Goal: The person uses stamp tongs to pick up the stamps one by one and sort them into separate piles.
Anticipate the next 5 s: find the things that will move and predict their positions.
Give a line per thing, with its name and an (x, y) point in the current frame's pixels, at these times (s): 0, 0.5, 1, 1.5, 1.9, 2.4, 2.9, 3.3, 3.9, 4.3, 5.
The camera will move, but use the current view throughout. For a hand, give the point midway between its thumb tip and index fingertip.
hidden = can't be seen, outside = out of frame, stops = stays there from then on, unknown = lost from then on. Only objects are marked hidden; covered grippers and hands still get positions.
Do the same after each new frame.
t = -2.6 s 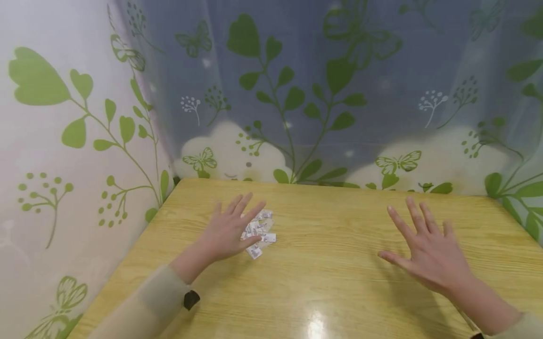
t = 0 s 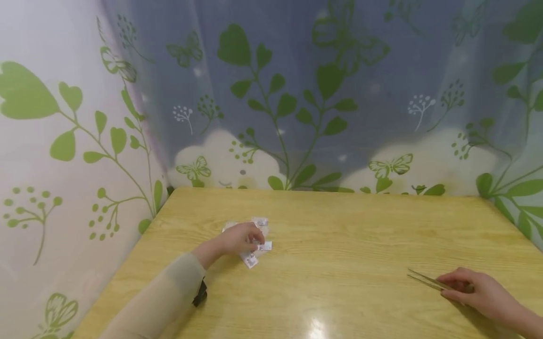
metal stamp tongs: (437, 283) (431, 279) (414, 248) (387, 225) (366, 219) (315, 227) (297, 232) (291, 237) (286, 235) stops
right hand: (431, 281) (426, 278) (406, 251) (381, 229) (355, 218) (313, 228) (297, 232) (293, 237) (287, 235) stops

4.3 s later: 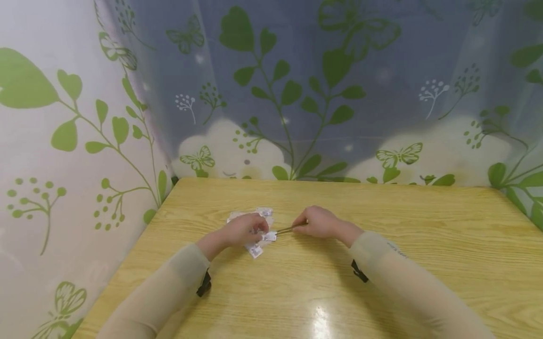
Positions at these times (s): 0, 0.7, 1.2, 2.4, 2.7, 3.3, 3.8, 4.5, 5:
metal stamp tongs: (291, 228) (290, 228) (290, 230) (288, 231) (288, 230) (300, 226) (345, 229) (351, 251) (350, 250)
small white printed stamp: (270, 237) (270, 237) (270, 237) (270, 237) (269, 237) (279, 231) (318, 231) (327, 258) (326, 257)
left hand: (265, 231) (265, 232) (264, 232) (266, 230) (267, 230) (267, 228) (295, 225) (317, 248) (319, 250)
right hand: (292, 226) (292, 226) (292, 229) (290, 227) (290, 227) (303, 224) (343, 228) (350, 248) (348, 247)

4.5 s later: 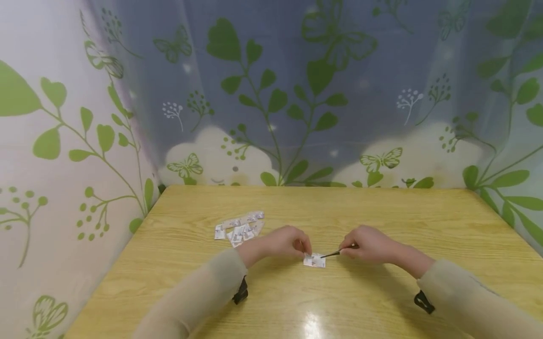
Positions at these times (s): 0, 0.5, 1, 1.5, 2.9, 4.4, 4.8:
metal stamp tongs: (338, 252) (337, 252) (338, 256) (337, 252) (335, 253) (371, 219) (371, 212)
small white printed stamp: (315, 261) (315, 259) (314, 259) (316, 257) (314, 254) (348, 217) (352, 212)
left hand: (306, 251) (308, 253) (307, 253) (308, 253) (308, 253) (243, 246) (241, 247)
right hand: (337, 249) (336, 249) (336, 255) (336, 249) (333, 250) (367, 217) (368, 211)

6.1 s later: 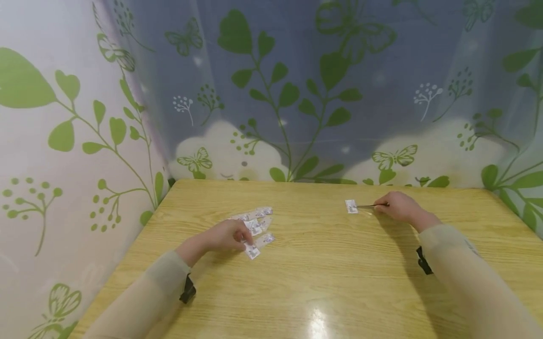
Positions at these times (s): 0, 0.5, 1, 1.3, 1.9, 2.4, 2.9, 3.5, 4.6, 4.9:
metal stamp tongs: (372, 206) (356, 210) (302, 240) (291, 245) (281, 248) (272, 247) (272, 246) (273, 249) (268, 247) (276, 242)
left hand: (249, 243) (250, 242) (250, 243) (250, 243) (250, 243) (250, 243) (249, 243) (250, 243) (250, 242) (252, 231)
right hand: (369, 205) (353, 211) (303, 237) (292, 241) (284, 246) (276, 243) (277, 243) (278, 246) (273, 243) (279, 239)

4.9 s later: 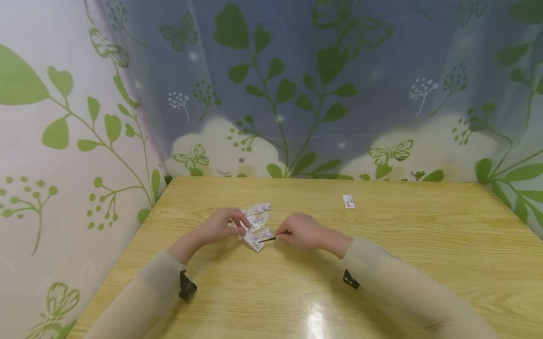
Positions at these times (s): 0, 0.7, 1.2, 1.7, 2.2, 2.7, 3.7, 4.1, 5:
metal stamp tongs: (274, 238) (327, 241) (329, 249) (327, 251) (327, 246) (325, 247) (341, 232) (363, 218) (365, 207)
small white printed stamp: (253, 241) (306, 240) (308, 248) (308, 251) (308, 251) (306, 251) (320, 237) (340, 222) (346, 211)
left hand: (250, 227) (296, 235) (302, 244) (302, 246) (302, 246) (302, 246) (280, 231) (259, 231) (260, 236)
right hand: (277, 235) (328, 239) (327, 246) (326, 247) (326, 243) (325, 245) (340, 229) (361, 216) (362, 207)

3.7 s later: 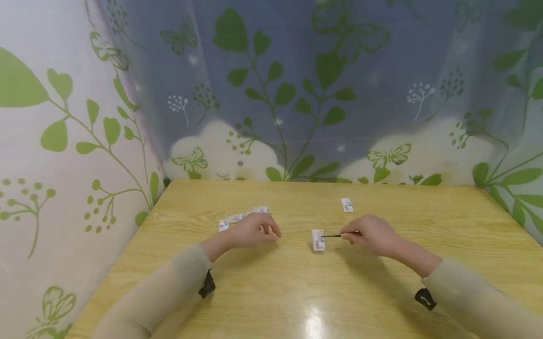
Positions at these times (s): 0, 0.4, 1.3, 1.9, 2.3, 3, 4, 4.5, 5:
metal stamp tongs: (339, 235) (362, 221) (364, 210) (364, 209) (370, 205) (331, 213) (284, 231) stops
small white printed stamp: (318, 240) (339, 225) (345, 214) stops
left hand: (279, 234) (257, 234) stops
right hand: (338, 232) (360, 219) (360, 210) (361, 209) (367, 206) (330, 214) (285, 228) stops

